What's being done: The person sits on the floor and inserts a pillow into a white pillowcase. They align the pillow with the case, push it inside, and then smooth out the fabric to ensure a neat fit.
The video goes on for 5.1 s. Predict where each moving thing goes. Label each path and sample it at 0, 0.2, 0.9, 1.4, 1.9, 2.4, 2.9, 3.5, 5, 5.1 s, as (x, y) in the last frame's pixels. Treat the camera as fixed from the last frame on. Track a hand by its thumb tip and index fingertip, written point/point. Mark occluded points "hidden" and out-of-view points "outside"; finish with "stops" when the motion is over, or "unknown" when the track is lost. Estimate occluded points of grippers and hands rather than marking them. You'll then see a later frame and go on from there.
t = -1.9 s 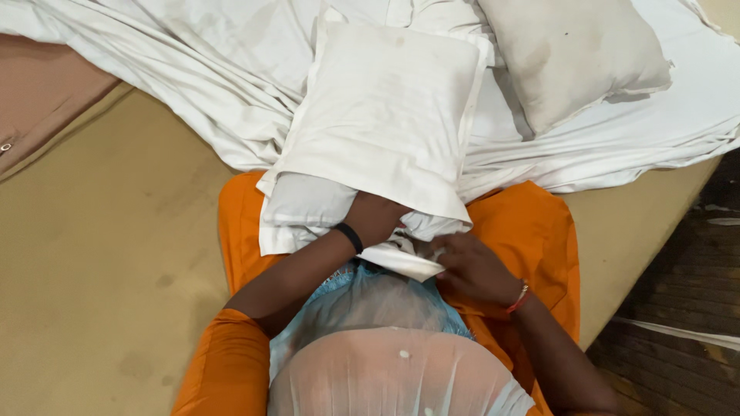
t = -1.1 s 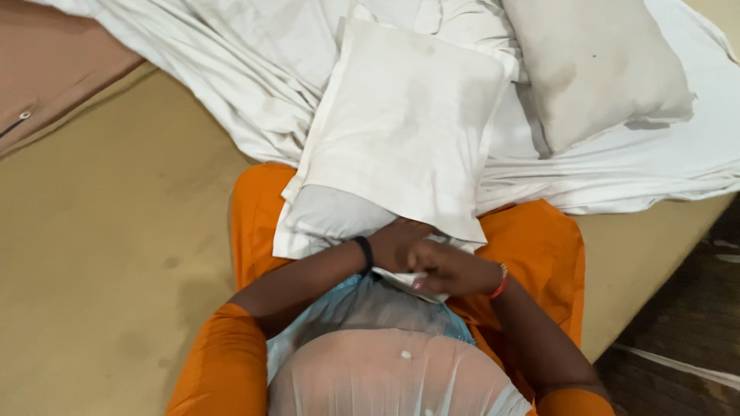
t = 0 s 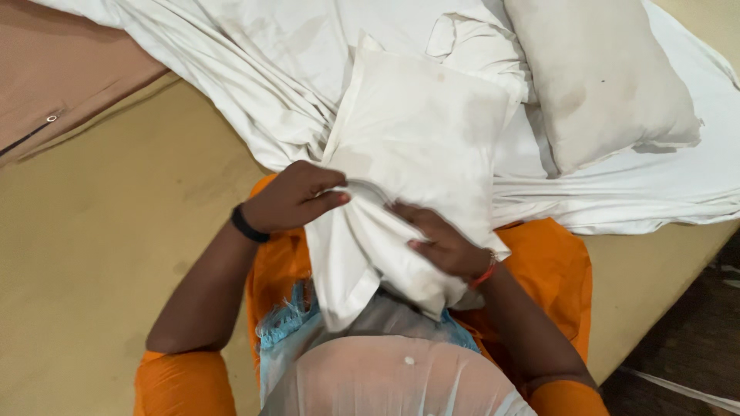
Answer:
pillow in white pillowcase: (410, 176) (399, 181) (401, 182) (395, 188) (409, 181) (398, 182) (379, 177) (388, 162) (387, 175) (386, 177)
left hand: (347, 199)/(341, 193) (332, 204)/(322, 196) (405, 171)/(400, 143) (376, 171)/(356, 143) (359, 140)/(333, 133) (341, 147)/(326, 146) (317, 139)/(303, 131) (390, 285)/(407, 240) (351, 156)/(321, 141) (349, 154)/(320, 141)
right hand: (410, 246)/(393, 228) (397, 259)/(383, 251) (438, 187)/(446, 158) (445, 175)/(464, 151) (475, 165)/(491, 174) (469, 159)/(469, 157) (467, 172)/(474, 161) (489, 202)/(484, 195) (446, 192)/(467, 180) (439, 191)/(458, 172)

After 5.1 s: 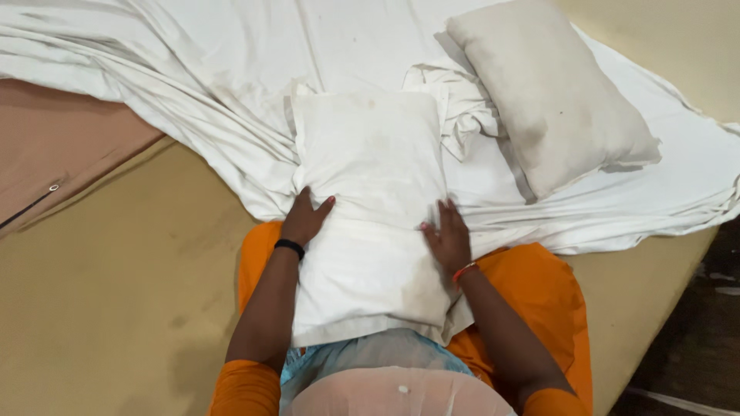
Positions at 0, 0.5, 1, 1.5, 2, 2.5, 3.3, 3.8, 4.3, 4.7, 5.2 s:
pillow in white pillowcase: (372, 215) (364, 217) (366, 110) (316, 93) stops
empty white pillowcase: (460, 104) (460, 104) (460, 104) (460, 104) (460, 104) (453, 96) (439, 178) (430, 169) (419, 168) (416, 174) (413, 170)
left hand: (332, 199)/(305, 188) (334, 203)/(297, 196) (325, 188)/(301, 161) (322, 84)/(290, 54) (386, 219)/(385, 190) (384, 221)/(385, 198) (392, 235)/(407, 212) (403, 240)/(397, 209) (392, 229)/(390, 216) (394, 231)/(392, 223) (370, 213)/(367, 199)
right hand: (423, 226)/(440, 206) (418, 206)/(445, 203) (439, 179)/(448, 167) (420, 90)/(433, 71) (444, 162)/(449, 144) (450, 154)/(451, 150) (387, 284)/(386, 279) (430, 220)/(428, 216) (405, 241)/(411, 218) (447, 208)/(445, 205) (436, 218)/(440, 204)

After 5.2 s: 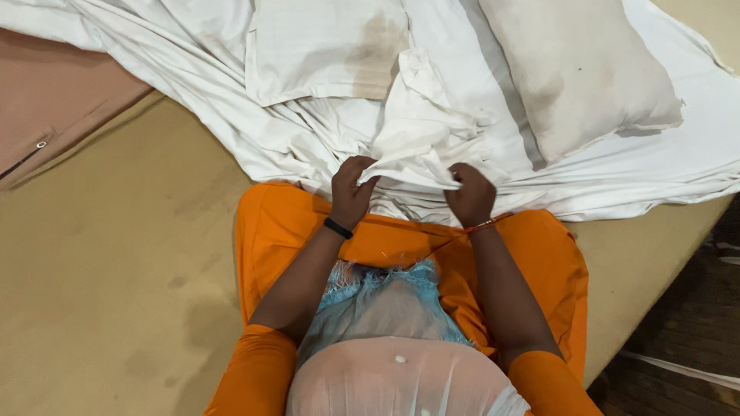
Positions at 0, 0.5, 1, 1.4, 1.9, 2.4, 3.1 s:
empty white pillowcase: (425, 129) (407, 132) (435, 86) (425, 121) (485, 74) (433, 148) (435, 147)
left hand: (376, 176)/(374, 161) (342, 147)/(334, 137) (335, 89)/(331, 81) (363, 169)/(355, 176) (354, 102)/(351, 82) (391, 214)/(397, 206) (399, 209)/(410, 194)
right hand: (444, 183)/(449, 169) (485, 168)/(482, 160) (549, 97)/(548, 70) (503, 146)/(492, 145) (572, 114)/(573, 92) (464, 208)/(476, 180) (414, 235)/(416, 226)

